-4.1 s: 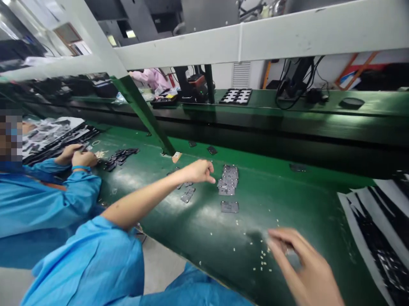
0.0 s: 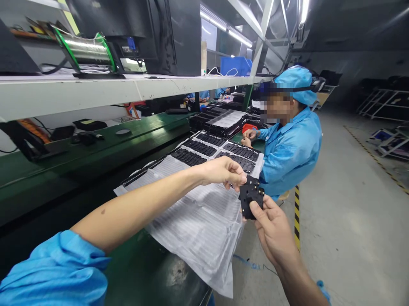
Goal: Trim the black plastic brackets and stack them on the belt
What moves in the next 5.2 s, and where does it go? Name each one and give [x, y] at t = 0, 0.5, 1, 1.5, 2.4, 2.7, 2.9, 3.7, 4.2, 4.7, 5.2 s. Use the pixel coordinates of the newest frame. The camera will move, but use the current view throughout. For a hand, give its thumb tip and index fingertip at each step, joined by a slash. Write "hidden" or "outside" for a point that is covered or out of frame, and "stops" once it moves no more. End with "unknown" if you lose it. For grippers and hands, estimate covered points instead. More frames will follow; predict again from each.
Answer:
stack of black plastic brackets: [252, 200] [258, 191] [261, 195] [254, 177] [248, 180] [245, 173] [248, 174] [240, 171] [245, 174] hidden hidden
black plastic bracket: [249, 184] [234, 167] [231, 177] hidden hidden hidden hidden hidden hidden hidden [226, 179]
black plastic bracket: hidden hidden hidden [233, 164] [224, 175] stops
black plastic bracket: hidden hidden hidden hidden hidden [235, 168] [221, 164] hidden hidden hidden [219, 173]
black plastic bracket: hidden hidden hidden hidden hidden hidden hidden [230, 169] [217, 168] hidden hidden
black plastic bracket: hidden hidden hidden hidden hidden hidden hidden hidden hidden [232, 168] [213, 166]
left hand: [250, 182]/[243, 183] [239, 169]/[232, 169] [232, 169]/[227, 170] [236, 163]/[229, 164] [236, 165]/[227, 166] [237, 165]/[227, 166] [227, 163]/[218, 162] [235, 165]/[227, 165] [219, 163]/[217, 163] [231, 163]/[223, 165] [216, 162]/[214, 161]
right hand: [251, 201]/[249, 197] [255, 189]/[254, 188] [258, 193]/[257, 188] [245, 171]/[247, 170] [246, 178]/[248, 173] [239, 171]/[242, 167] [242, 170]/[244, 169] [231, 169]/[236, 164] [243, 175]/[245, 169] [231, 166]/[235, 168] [233, 173]/[237, 170]

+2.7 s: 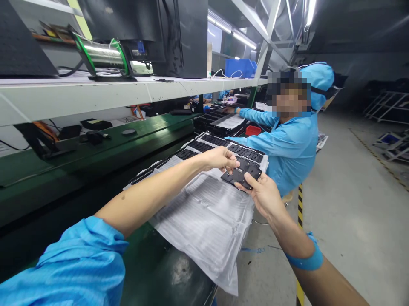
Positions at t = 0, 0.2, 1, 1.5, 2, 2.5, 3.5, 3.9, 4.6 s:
black plastic bracket: [240, 169] [226, 165] hidden hidden hidden [224, 174] [224, 174] hidden hidden
black plastic bracket: hidden hidden [236, 170] [222, 169] hidden hidden [221, 174] hidden hidden
black plastic bracket: hidden hidden hidden hidden [237, 169] [217, 167] [217, 171] hidden hidden
left hand: [242, 166]/[232, 167] [232, 164]/[223, 163] [240, 166]/[232, 166] [223, 164]/[221, 164] [236, 164]/[228, 165] [221, 163]/[218, 162] [181, 173]/[173, 174] outside outside
right hand: [244, 172]/[248, 168] [248, 171]/[249, 170] [237, 170]/[241, 166] [248, 176]/[250, 170] [236, 167]/[240, 169] [238, 174]/[242, 171] [269, 239]/[261, 241] outside outside

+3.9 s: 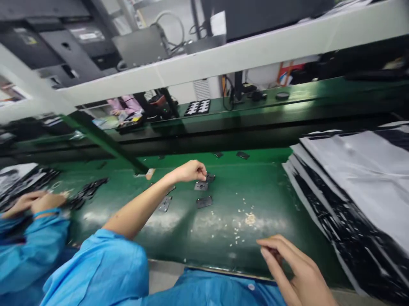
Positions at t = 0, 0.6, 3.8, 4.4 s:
left hand: [208, 181]/[206, 178] [198, 205]/[195, 200] [176, 202]/[173, 213] [190, 197]/[191, 189]
right hand: [254, 246]/[248, 244] [200, 198]/[204, 197] unknown

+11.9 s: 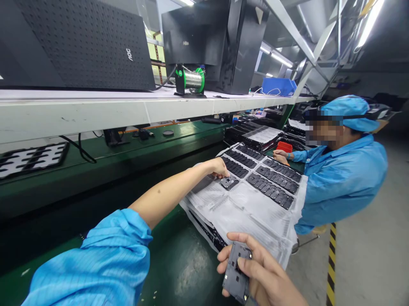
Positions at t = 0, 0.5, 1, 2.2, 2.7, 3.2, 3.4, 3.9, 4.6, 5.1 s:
stack of black plastic brackets: [238, 272] [245, 224] hidden hidden hidden hidden hidden hidden hidden hidden
black plastic bracket: hidden hidden [236, 191] [224, 181] stops
left hand: [232, 174]/[229, 173] [243, 187]/[233, 190] [236, 192]/[227, 191] [227, 178]/[224, 176] [171, 153]/[162, 166] unknown
right hand: [237, 254]/[227, 238] [249, 218]/[246, 205] [248, 203]/[251, 195] [256, 221]/[254, 218] unknown

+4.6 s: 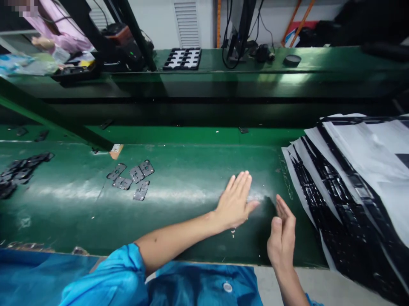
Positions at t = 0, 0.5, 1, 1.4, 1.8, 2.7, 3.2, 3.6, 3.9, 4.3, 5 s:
pile of small beige scraps: [234, 230] [235, 229] [239, 220] [243, 214] [241, 220] [236, 202] stops
black plastic bracket: hidden hidden hidden hidden hidden hidden [213, 140] [214, 192] [205, 193] [214, 200] [216, 208]
left hand: [259, 200]/[250, 175] [255, 220]/[269, 206] [252, 233]/[253, 199] [252, 233]/[255, 196] [260, 213]/[271, 187] [200, 124]/[199, 119] [212, 131]/[212, 142] [209, 185]/[209, 200] [208, 189]/[207, 202] [211, 201]/[214, 212] [213, 208]/[214, 222]
right hand: [276, 216]/[279, 199] [272, 218]/[285, 203] [255, 196]/[258, 179] [278, 197]/[280, 183] [273, 195]/[274, 182] [233, 168]/[230, 165] [236, 198]/[234, 191] [217, 195]/[214, 190] [219, 196]/[214, 188] [231, 205]/[224, 200] [235, 212]/[225, 204]

